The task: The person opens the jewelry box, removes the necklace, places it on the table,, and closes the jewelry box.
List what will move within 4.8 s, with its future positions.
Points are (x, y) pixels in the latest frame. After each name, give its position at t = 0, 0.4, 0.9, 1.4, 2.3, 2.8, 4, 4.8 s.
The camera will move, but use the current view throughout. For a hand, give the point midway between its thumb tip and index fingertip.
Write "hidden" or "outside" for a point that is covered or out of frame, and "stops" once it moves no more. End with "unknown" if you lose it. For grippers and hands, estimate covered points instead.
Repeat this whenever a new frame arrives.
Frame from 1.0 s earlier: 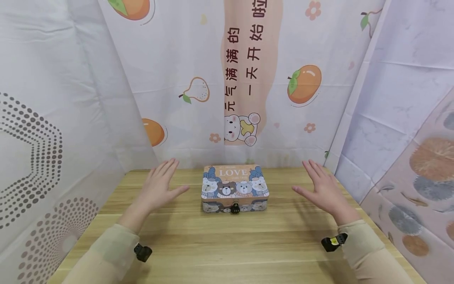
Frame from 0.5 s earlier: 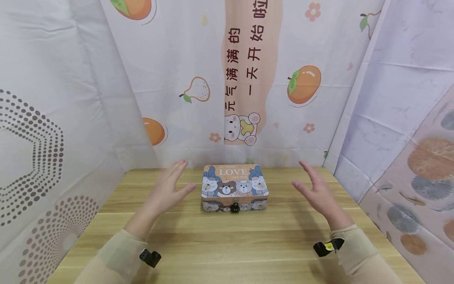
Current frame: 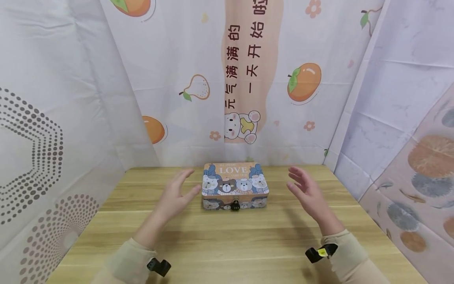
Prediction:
left hand: (195, 179) (204, 184) (211, 190) (218, 197) (227, 208) (228, 209) (233, 211) (232, 211)
right hand: (290, 176) (284, 179) (273, 186) (260, 193) (245, 209) (242, 209) stops

